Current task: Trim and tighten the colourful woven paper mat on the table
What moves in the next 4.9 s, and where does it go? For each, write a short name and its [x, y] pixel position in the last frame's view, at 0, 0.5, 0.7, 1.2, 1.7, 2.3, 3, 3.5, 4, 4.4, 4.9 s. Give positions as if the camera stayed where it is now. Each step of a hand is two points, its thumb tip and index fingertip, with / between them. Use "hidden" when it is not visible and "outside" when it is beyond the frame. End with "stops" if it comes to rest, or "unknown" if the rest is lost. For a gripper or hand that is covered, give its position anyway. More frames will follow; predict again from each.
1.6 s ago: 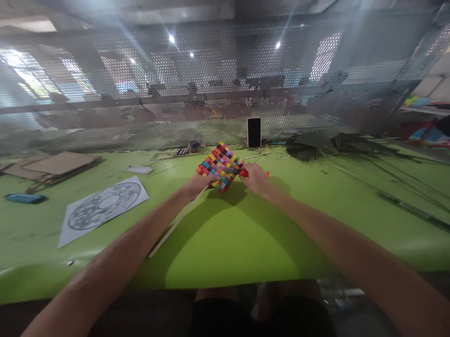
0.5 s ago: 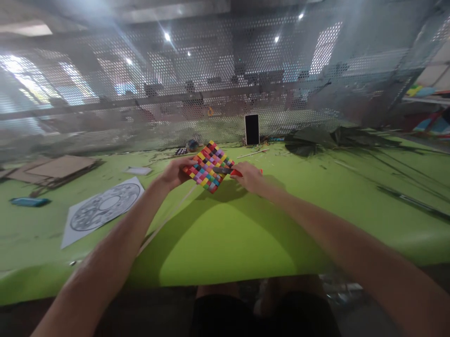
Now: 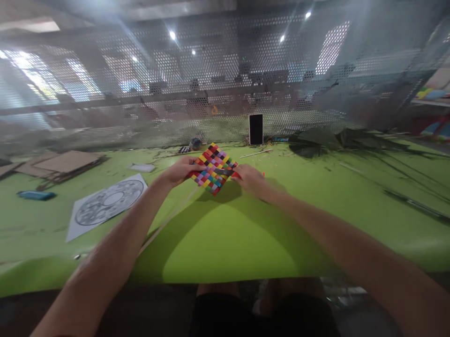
left hand: [209, 169]/[208, 167] [210, 170]/[210, 168] [209, 172]/[210, 169] [210, 172]/[211, 170] [211, 171]/[212, 167] [217, 169]/[215, 168] [218, 169]/[217, 168] [216, 171]/[216, 171] [218, 171]/[217, 170] stops

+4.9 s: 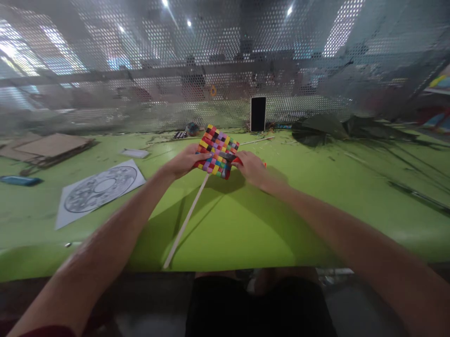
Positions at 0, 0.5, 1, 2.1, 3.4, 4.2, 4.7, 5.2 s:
colourful woven paper mat on a stick: [217, 153] [217, 156] [218, 153] [221, 142] [219, 134] [219, 137] [219, 137] [218, 141]
red craft knife: [238, 160] [239, 162] [237, 161] [244, 150] [245, 139] [244, 143] [243, 143] [240, 147]
left hand: [216, 155]/[216, 154] [217, 159]/[217, 158] [217, 155]/[217, 154] [222, 147]/[219, 145] [222, 142]/[218, 141] [221, 142]/[217, 143] [222, 144]/[215, 147] [221, 150]/[220, 153]
right hand: [234, 160]/[232, 156] [234, 162]/[232, 157] [232, 161]/[231, 157] [237, 151]/[236, 145] [239, 142]/[238, 139] [240, 147]/[237, 143] [239, 147]/[237, 143] [237, 149]/[234, 147]

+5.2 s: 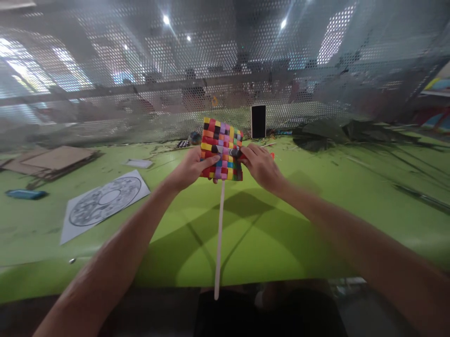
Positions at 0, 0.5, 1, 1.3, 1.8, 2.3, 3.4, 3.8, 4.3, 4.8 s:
colourful woven paper mat on a stick: [221, 150] [222, 151] [223, 151] [223, 153] [217, 157] [225, 144] [224, 151] [222, 150] [222, 166] [227, 161]
red craft knife: [243, 154] [241, 156] [244, 155] [244, 159] [242, 160] [250, 156] [251, 168] [251, 164] stops
left hand: [225, 159]/[223, 162] [225, 159]/[224, 159] [225, 157]/[225, 156] [225, 160]/[223, 163] [217, 159]/[213, 161] [200, 143]/[207, 153] [214, 155]/[210, 150] [211, 153]/[207, 148] [203, 156]/[204, 149] [225, 171]/[227, 172]
right hand: [239, 157]/[236, 155] [236, 160]/[234, 150] [236, 159]/[238, 151] [237, 161]/[238, 154] [242, 166]/[239, 155] [245, 157]/[248, 160] [242, 166]/[245, 168] [242, 163]/[247, 166] [247, 169]/[247, 167] [249, 167]/[250, 168]

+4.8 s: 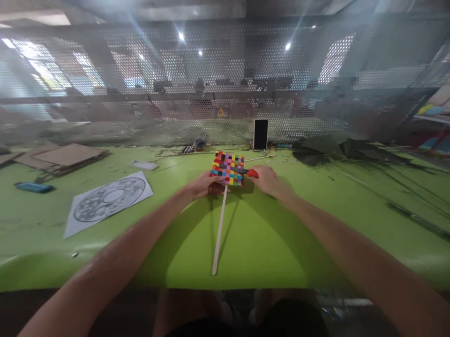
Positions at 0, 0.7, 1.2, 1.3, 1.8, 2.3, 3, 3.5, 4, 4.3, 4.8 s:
colourful woven paper mat on a stick: [228, 169] [231, 171] [231, 171] [233, 166] [247, 147] [244, 153] [221, 169] [221, 170] [219, 165] [225, 151] [233, 151]
red craft knife: [252, 173] [247, 173] [248, 172] [251, 170] [260, 163] [260, 164] [237, 179] [237, 180] [239, 175] [244, 168] [249, 168]
left hand: [226, 179]/[228, 179] [229, 182]/[226, 182] [228, 177]/[227, 179] [220, 165]/[225, 174] [230, 177]/[227, 182] [227, 176]/[226, 168] [222, 170]/[225, 175] [219, 172]/[224, 173] [228, 173]/[225, 172] [235, 183]/[230, 170] [233, 186]/[232, 175]
right hand: [249, 176]/[249, 177] [250, 176]/[245, 171] [248, 176]/[245, 170] [250, 174]/[247, 169] [254, 165]/[255, 166] [255, 164]/[255, 161] [234, 182]/[238, 178] [232, 183]/[237, 180] [240, 178]/[238, 176] [243, 172]/[242, 165] [245, 170]/[246, 168]

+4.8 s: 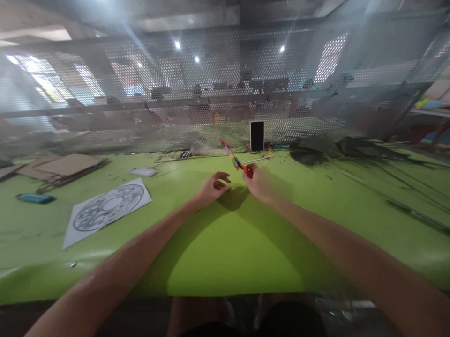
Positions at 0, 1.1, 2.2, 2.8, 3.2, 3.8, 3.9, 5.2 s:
colourful woven paper mat on a stick: [231, 154] [226, 163] [219, 164] [215, 165] [214, 168] [218, 168] [218, 169] [224, 163]
red craft knife: [247, 170] [244, 175] [238, 176] stops
left hand: [232, 189]/[230, 178] [223, 184]/[227, 182] [216, 183]/[223, 179] [216, 175]/[216, 171] [218, 172]/[212, 172] [215, 177]/[211, 172] [214, 177]/[211, 172] [215, 183]/[217, 178]
right hand: [244, 172]/[244, 170] [242, 177]/[241, 175] [239, 178]/[236, 175] [237, 181]/[233, 178] [236, 184]/[231, 179] [236, 182]/[232, 181] [236, 183]/[232, 181] [241, 182]/[237, 177]

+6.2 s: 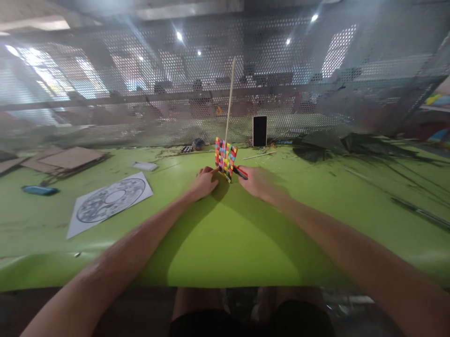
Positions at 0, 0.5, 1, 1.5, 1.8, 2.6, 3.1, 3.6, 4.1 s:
colourful woven paper mat on a stick: [226, 159] [226, 160] [224, 162] [221, 165] [220, 165] [218, 166] [219, 166] [220, 165] [217, 161]
left hand: [215, 179]/[218, 167] [214, 168]/[211, 159] [215, 173]/[210, 168] [214, 177]/[213, 172] [215, 177]/[213, 172] [211, 178]/[210, 173] [208, 179]/[207, 176] [210, 178]/[206, 175] [208, 173]/[202, 170]

